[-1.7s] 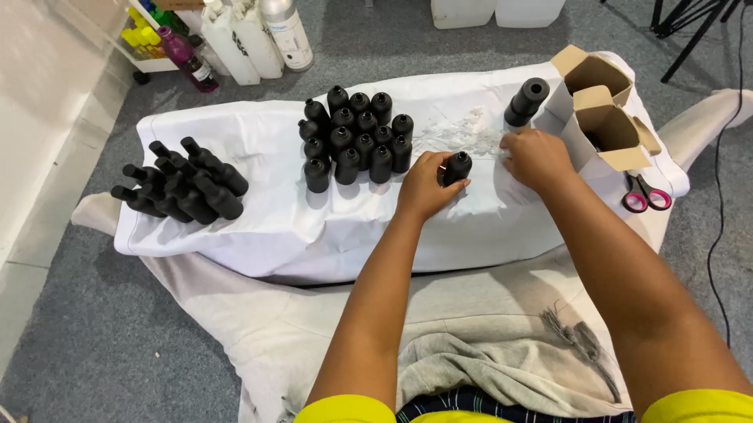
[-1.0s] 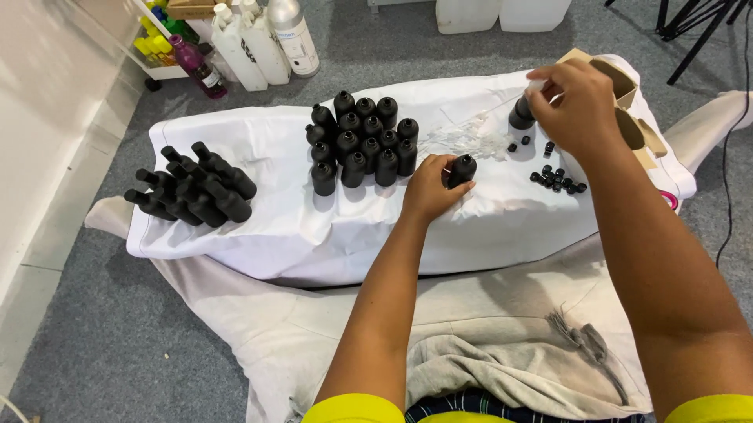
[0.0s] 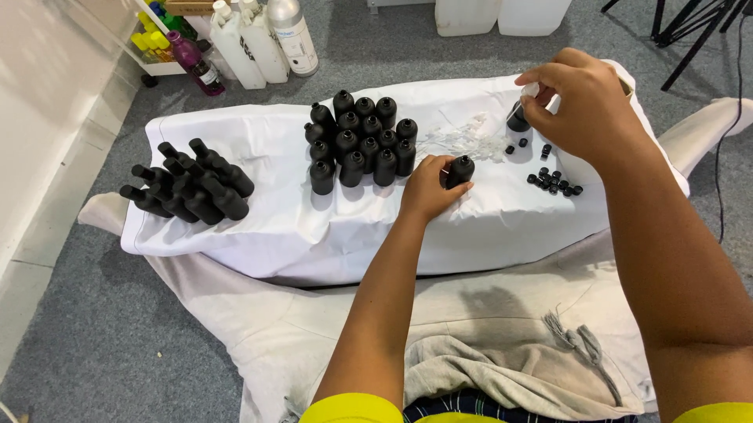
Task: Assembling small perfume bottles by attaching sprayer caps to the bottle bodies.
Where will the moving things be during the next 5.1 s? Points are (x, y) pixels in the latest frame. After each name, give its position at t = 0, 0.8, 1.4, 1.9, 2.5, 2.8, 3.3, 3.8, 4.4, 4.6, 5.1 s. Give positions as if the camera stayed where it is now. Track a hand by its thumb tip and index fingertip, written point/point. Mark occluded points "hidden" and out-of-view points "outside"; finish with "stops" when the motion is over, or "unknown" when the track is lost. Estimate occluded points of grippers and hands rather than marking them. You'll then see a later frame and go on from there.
clear sprayer pump with dip tube: (528, 92) (493, 116) (493, 113) (486, 113) (474, 119) (472, 123) (469, 129) stops
left hand: (469, 186)/(457, 163) (473, 182)/(465, 154) (476, 179)/(469, 148) (473, 177)/(467, 146) (471, 176)/(469, 148) (470, 175)/(467, 147) (471, 176)/(462, 147) stops
right hand: (529, 96)/(516, 84) (491, 123)/(485, 110) (491, 118)/(487, 108) (484, 119)/(479, 101) (471, 126)/(467, 109) (469, 130)/(463, 113) (467, 136)/(462, 120) stops

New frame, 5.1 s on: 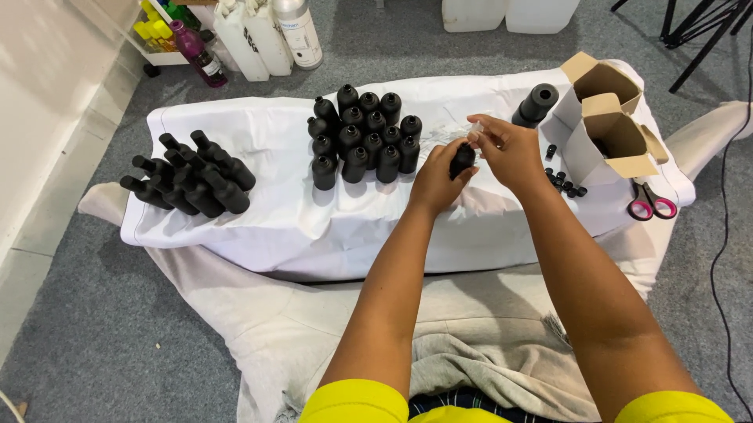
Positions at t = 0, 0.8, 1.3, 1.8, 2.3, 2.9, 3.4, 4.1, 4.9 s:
clear sprayer pump with dip tube: (475, 129) (473, 133) (474, 134) (482, 124) (479, 133) (477, 135) (477, 135) (472, 145) (467, 146)
right hand: (477, 136)/(471, 118) (476, 140)/(472, 123) (475, 137)/(475, 125) (478, 129)/(477, 116) (477, 141)/(474, 126) (478, 130)/(474, 125) (476, 136)/(473, 128) (473, 143)/(471, 134) (472, 145)/(471, 136)

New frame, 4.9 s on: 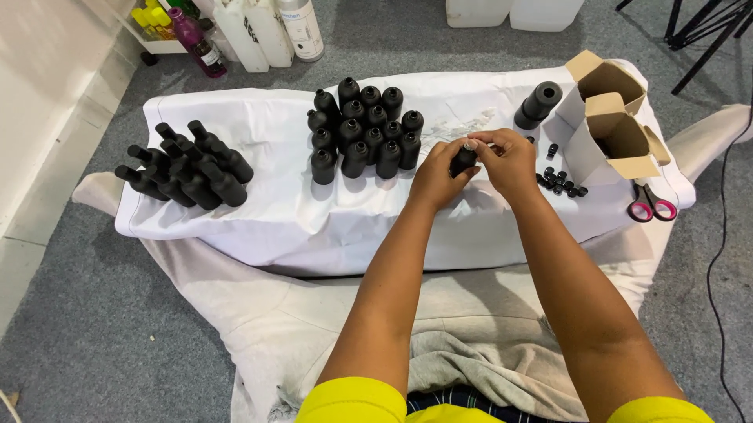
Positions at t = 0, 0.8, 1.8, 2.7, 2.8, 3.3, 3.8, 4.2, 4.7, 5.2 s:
right hand: (474, 143)/(474, 134) (472, 143)/(472, 135) (467, 148)/(473, 148) (475, 144)/(473, 139) (473, 144)/(474, 138) (472, 147)/(476, 145) (487, 138)/(479, 152) (470, 147)/(472, 139) stops

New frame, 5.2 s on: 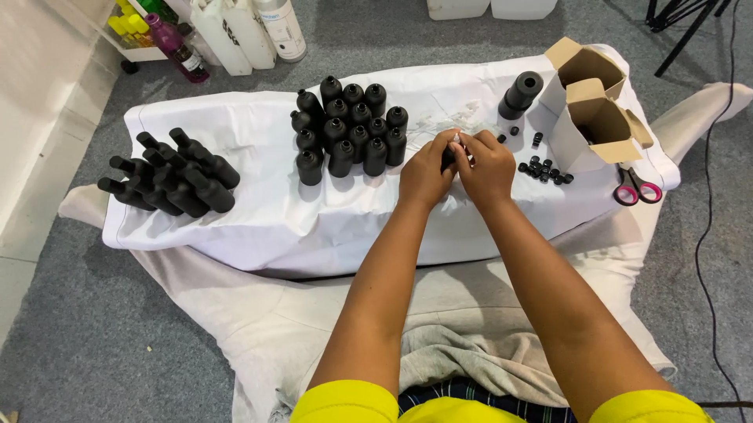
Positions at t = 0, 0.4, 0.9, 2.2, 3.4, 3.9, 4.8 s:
right hand: (454, 143)/(458, 136) (454, 141)/(459, 134) (474, 129)/(468, 126) (571, 100)/(563, 101) (561, 95)/(556, 97) (561, 105)/(556, 109) (564, 104)/(558, 107)

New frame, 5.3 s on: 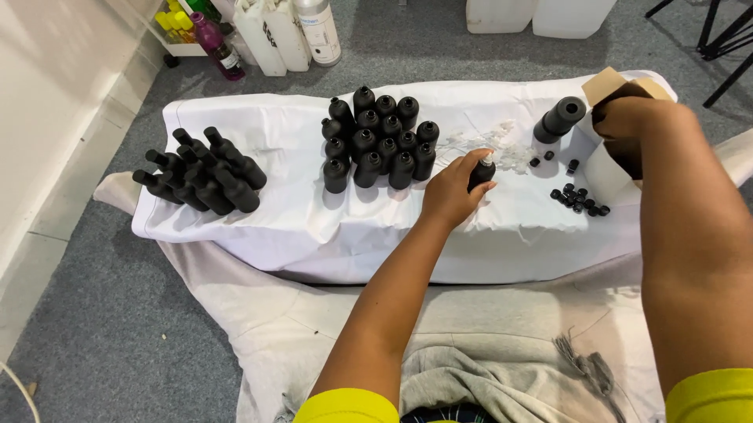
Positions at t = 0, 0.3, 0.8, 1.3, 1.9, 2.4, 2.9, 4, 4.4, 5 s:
small black sprayer cap: hidden hidden hidden hidden (634, 84) (649, 79) (568, 75) (514, 121) (521, 120) (513, 127)
right hand: (609, 130)/(617, 131) (621, 117)/(613, 124) (621, 129)/(623, 138) (629, 124)/(629, 115) (627, 90)/(622, 85) (628, 85)/(636, 75) (573, 74)/(562, 59) (523, 117)/(509, 110) (531, 114)/(515, 109) (521, 119)/(514, 118)

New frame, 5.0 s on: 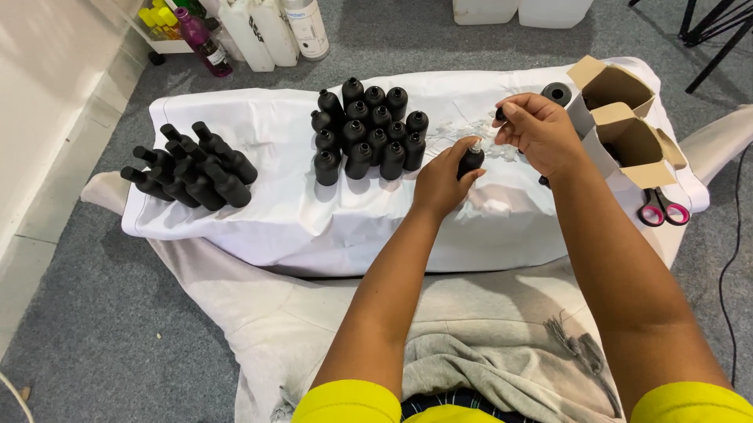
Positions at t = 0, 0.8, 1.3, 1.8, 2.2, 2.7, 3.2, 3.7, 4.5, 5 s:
small black sprayer cap: (501, 115) (488, 133) (480, 138) (493, 142) (504, 145) (498, 150) (513, 142) (499, 142) (476, 142) (475, 144)
right hand: (508, 107)/(502, 106) (490, 125)/(491, 125) (486, 134)/(486, 129) (488, 141)/(486, 136) (478, 143)/(478, 136) (479, 145)/(481, 142) (490, 133)/(491, 136) (484, 135)/(486, 119) (477, 137)/(477, 128) (478, 139)/(476, 131)

